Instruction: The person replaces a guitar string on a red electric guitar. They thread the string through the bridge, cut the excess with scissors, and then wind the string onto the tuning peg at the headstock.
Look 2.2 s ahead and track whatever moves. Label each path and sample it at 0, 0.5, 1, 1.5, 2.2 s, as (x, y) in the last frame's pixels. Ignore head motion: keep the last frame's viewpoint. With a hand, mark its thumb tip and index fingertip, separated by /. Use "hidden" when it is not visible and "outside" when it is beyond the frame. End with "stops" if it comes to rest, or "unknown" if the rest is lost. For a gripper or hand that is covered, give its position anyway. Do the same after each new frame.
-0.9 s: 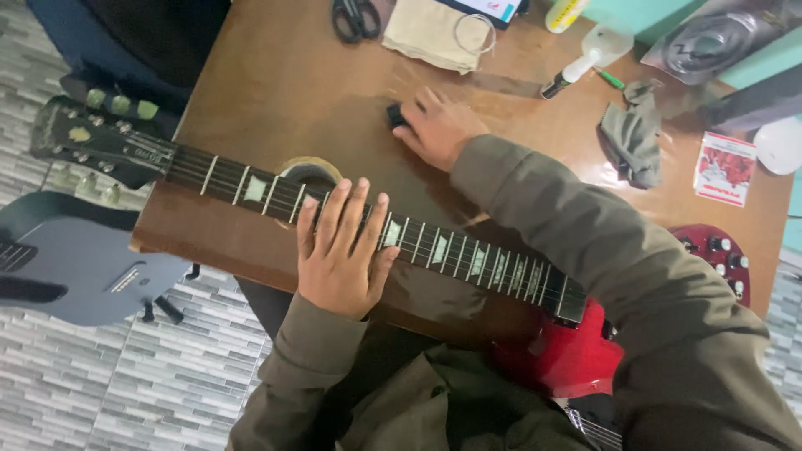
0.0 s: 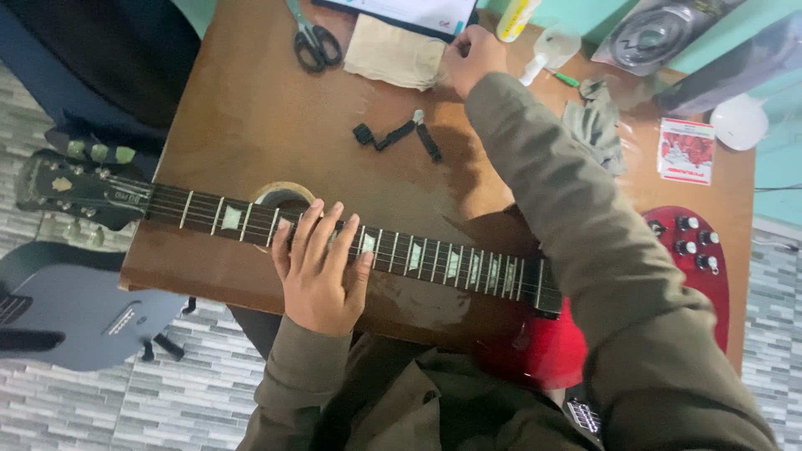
coiled guitar string: (449, 60) (569, 240) (728, 287) (727, 283) (711, 286)
left hand: (368, 250)/(357, 218) (524, 209)/(533, 202) (661, 258)/(662, 261) (665, 253)/(683, 245) (667, 262)/(658, 271)
right hand: (452, 49)/(458, 55) (561, 228)/(567, 206) (700, 271)/(705, 261) (720, 274)/(701, 275) (701, 279)/(702, 282)

